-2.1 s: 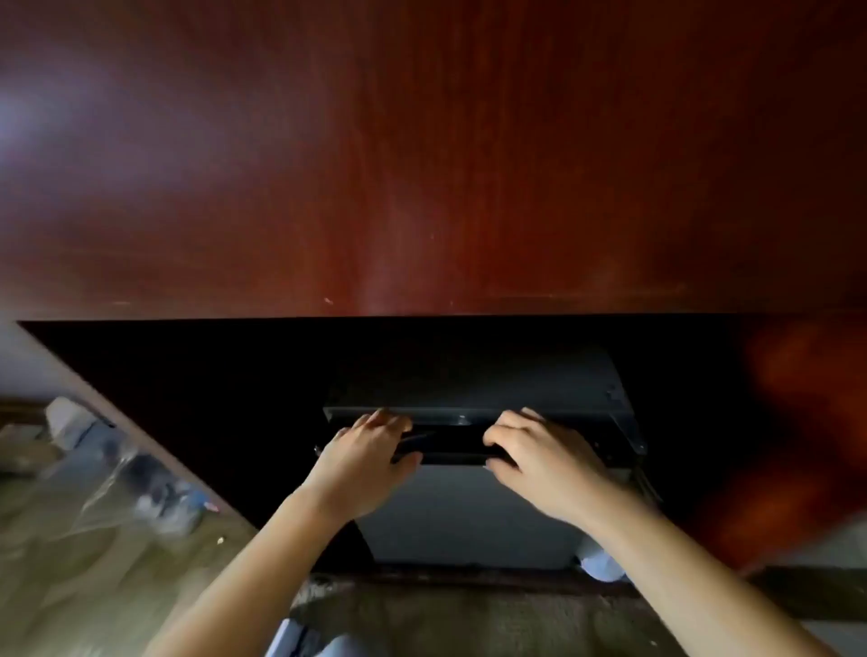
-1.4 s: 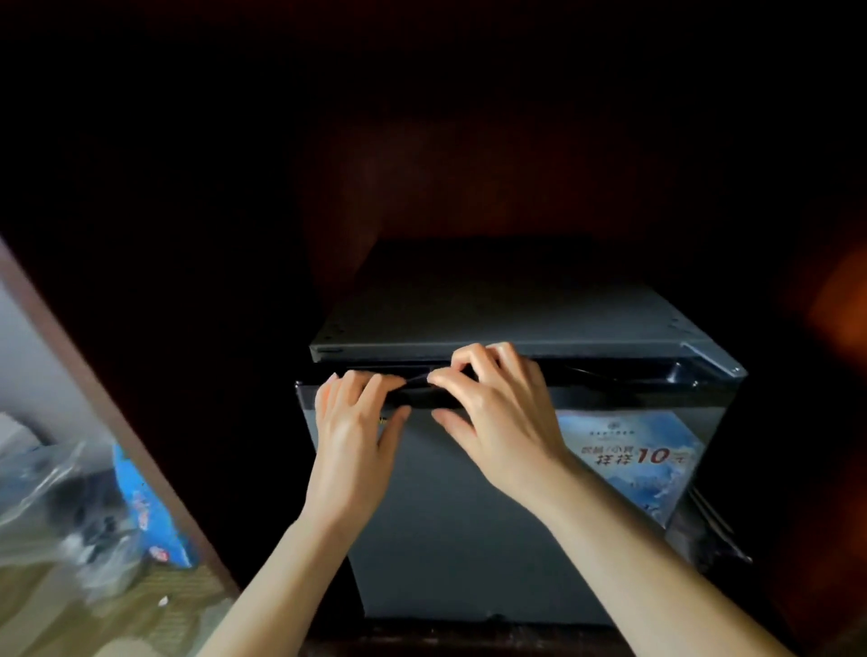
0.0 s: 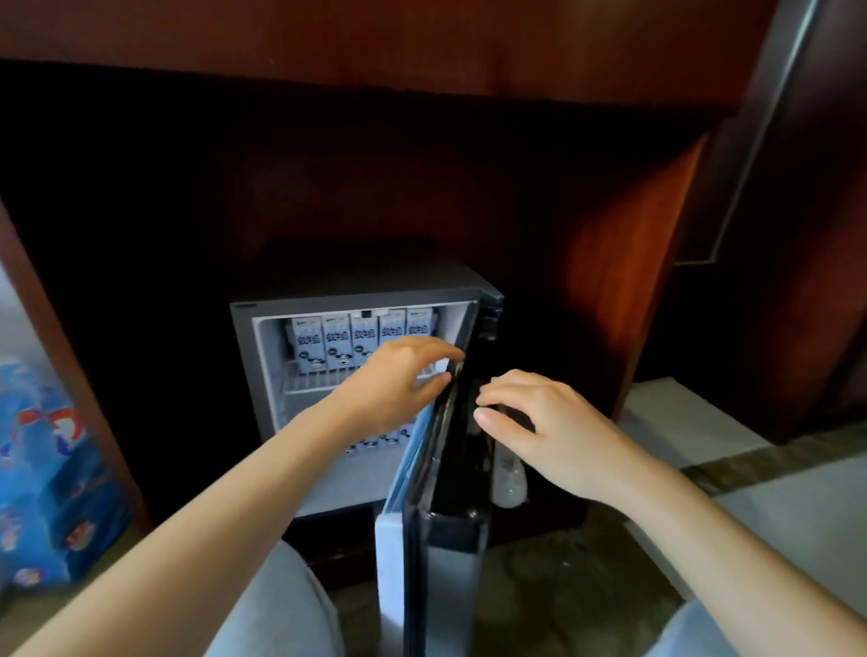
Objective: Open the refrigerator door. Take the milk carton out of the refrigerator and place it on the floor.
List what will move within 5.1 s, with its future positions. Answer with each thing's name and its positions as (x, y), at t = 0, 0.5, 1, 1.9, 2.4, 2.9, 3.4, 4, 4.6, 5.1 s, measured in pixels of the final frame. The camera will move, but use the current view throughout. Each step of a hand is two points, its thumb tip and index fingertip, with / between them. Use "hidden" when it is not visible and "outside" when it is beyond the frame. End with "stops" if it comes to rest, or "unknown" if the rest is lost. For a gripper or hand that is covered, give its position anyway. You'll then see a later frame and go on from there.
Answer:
mini refrigerator door: (440, 522) (553, 521) (579, 479) (568, 427) (583, 427) (568, 403) stops
left hand: (452, 368)/(466, 347) (581, 359)/(588, 341) (631, 348)/(625, 319) (620, 326)/(609, 293) (572, 308)/(554, 281) (386, 369)/(377, 343) (313, 386)/(314, 380) (309, 353)/(303, 315) (317, 357)/(304, 330) (312, 364)/(307, 341)
right hand: (472, 408)/(465, 400) (609, 393)/(614, 386) (670, 365)/(674, 350) (638, 329)/(657, 288) (593, 307)/(596, 279) (422, 362)/(423, 339) (357, 385)/(351, 374) (332, 343)/(334, 327) (323, 359)/(325, 330) (331, 366)/(331, 338)

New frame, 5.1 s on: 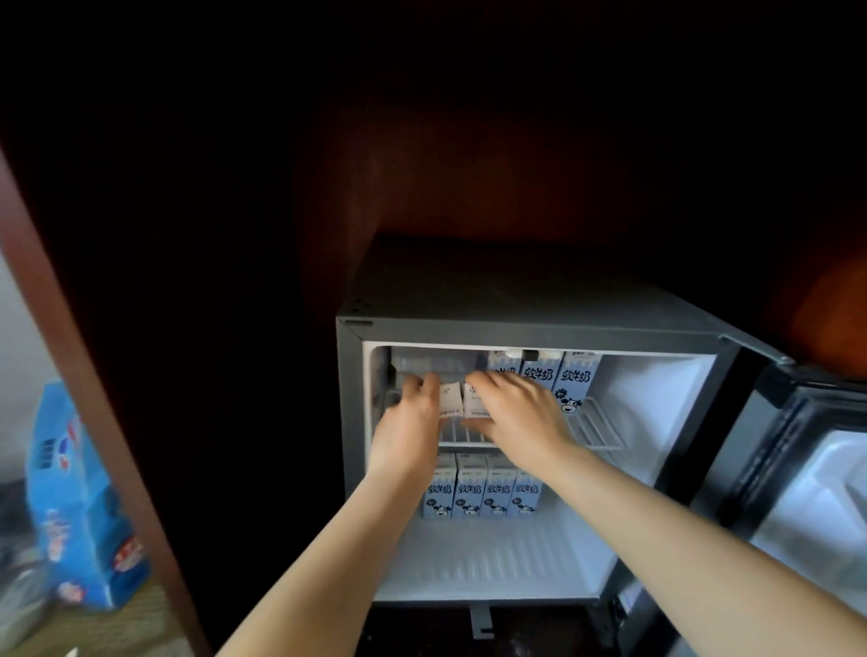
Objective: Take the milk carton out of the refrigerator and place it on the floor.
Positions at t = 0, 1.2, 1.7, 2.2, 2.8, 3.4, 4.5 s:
blue and white milk carton: (446, 402) outside outside outside outside outside outside
blue and white milk carton: (475, 402) outside outside outside outside outside outside
left hand: (432, 413)/(429, 377) outside outside outside outside outside (534, 426)/(527, 364)
right hand: (460, 421)/(463, 376) outside outside outside outside outside (591, 438)/(582, 384)

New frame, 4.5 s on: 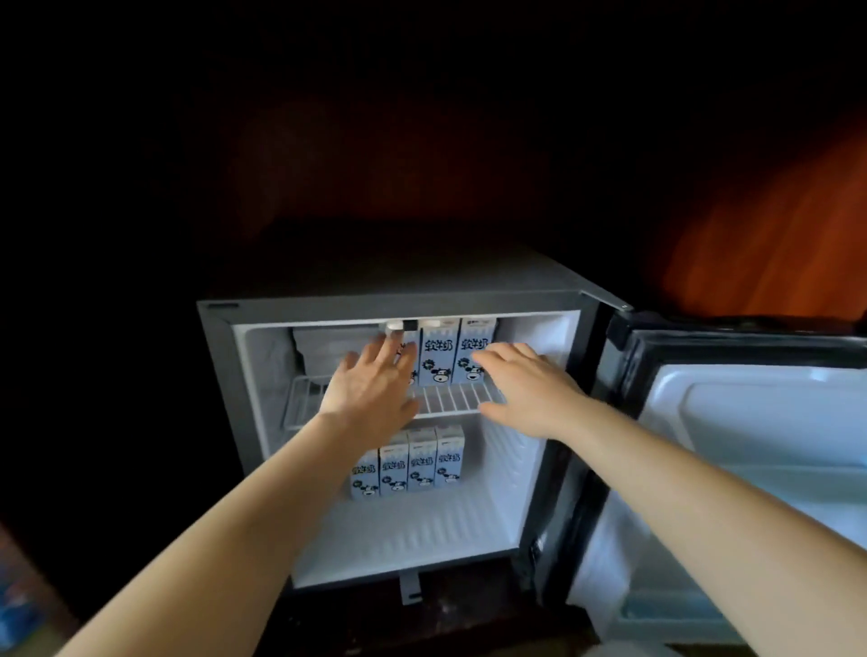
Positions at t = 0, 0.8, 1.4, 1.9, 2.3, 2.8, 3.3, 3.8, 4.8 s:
blue and white milk carton: (405, 351) (408, 357) (414, 370) (458, 385) (616, 474) outside outside outside outside
blue and white milk carton: (438, 352) (441, 358) (448, 376) (504, 393) (702, 496) outside outside outside outside
left hand: (424, 393)/(416, 335) (404, 369)/(395, 327) (414, 375)/(403, 345) (463, 383)/(454, 336) (646, 458)/(626, 402) outside outside outside outside
right hand: (477, 399)/(470, 349) (433, 384)/(441, 343) (435, 406)/(447, 372) (485, 388)/(505, 358) (657, 470)/(671, 415) outside outside outside outside

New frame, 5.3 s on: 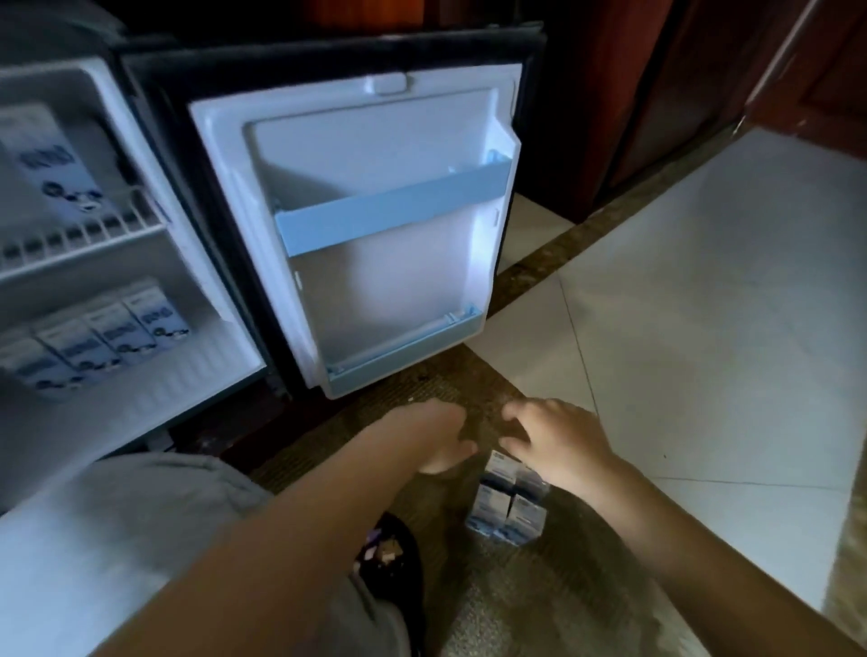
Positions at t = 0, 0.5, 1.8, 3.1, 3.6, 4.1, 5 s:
blue and white milk carton: (51, 165) (51, 165) (39, 170) (88, 214) (364, 328) (496, 392) (519, 430)
left hand: (479, 439)/(463, 425) (247, 325)/(245, 304) (70, 211)/(28, 165) (81, 249)/(56, 224) (346, 355)/(338, 321) (479, 403)/(479, 369) (505, 451)/(509, 434)
right hand: (490, 426)/(493, 405) (280, 310)/(280, 277) (34, 180)/(9, 115) (36, 203)/(42, 150) (344, 316)/(365, 269) (496, 387)/(504, 359) (518, 438)/(517, 412)

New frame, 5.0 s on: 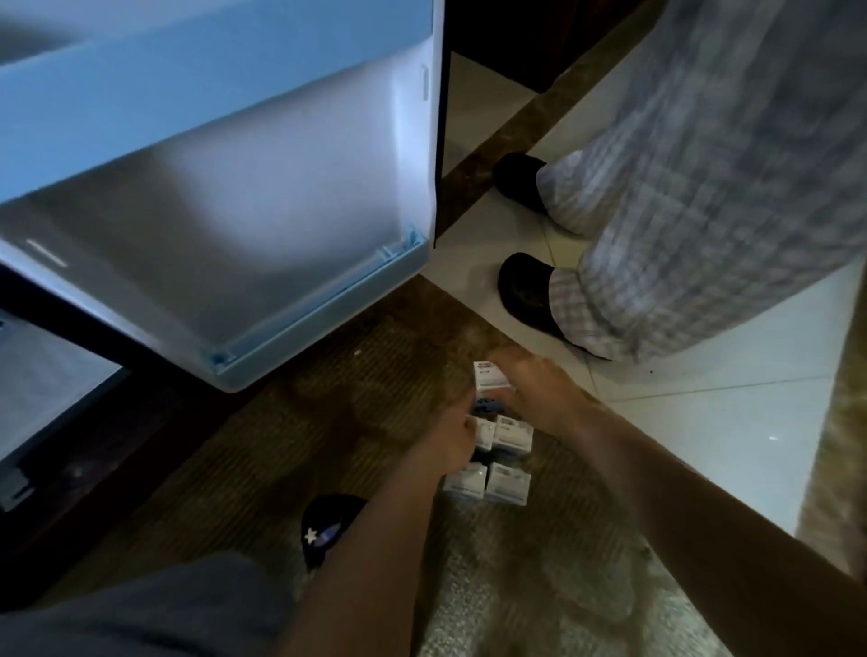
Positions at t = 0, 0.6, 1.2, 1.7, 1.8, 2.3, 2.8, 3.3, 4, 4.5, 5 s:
blue and white milk carton: (490, 385) (495, 407) (498, 401) stops
left hand: (475, 414)/(478, 388) (485, 433)/(485, 404) (420, 397)/(409, 391) (73, 368)/(95, 334) outside outside outside outside outside outside outside
right hand: (490, 395)/(485, 361) (493, 409)/(505, 407) (454, 377)/(455, 376) (147, 375)/(158, 343) outside/(23, 329) outside outside outside outside outside outside

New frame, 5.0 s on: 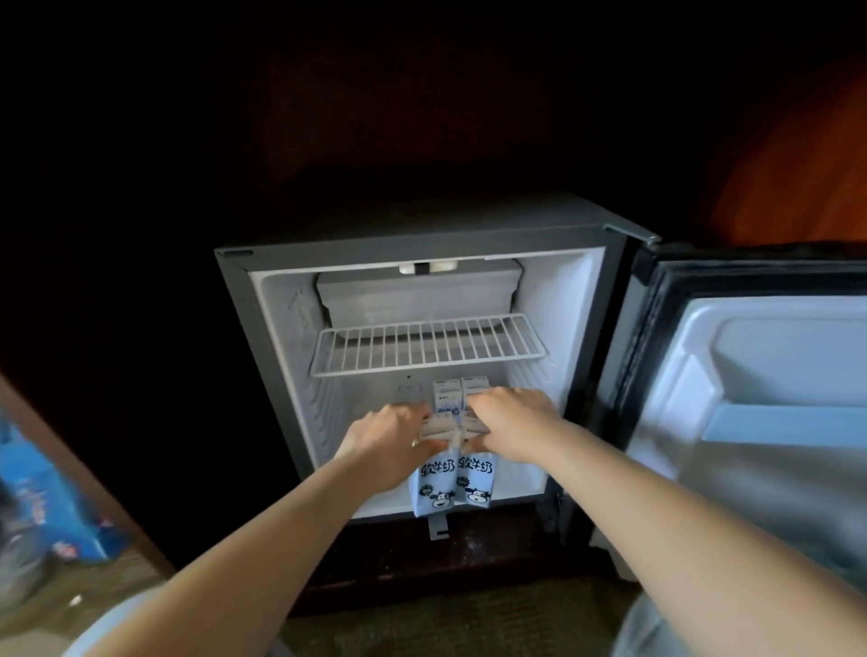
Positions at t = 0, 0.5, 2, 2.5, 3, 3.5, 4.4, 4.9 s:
blue and white milk carton: (435, 469) (661, 487) outside outside outside outside hidden hidden
blue and white milk carton: (475, 463) (729, 485) outside outside outside outside hidden hidden
left hand: (445, 435)/(432, 420) (683, 455)/(651, 427) outside outside outside outside (533, 446)/(513, 440) (438, 429)/(437, 407)
right hand: (459, 447)/(475, 421) (689, 456)/(700, 406) outside outside outside outside (569, 452)/(570, 436) (454, 432)/(464, 426)

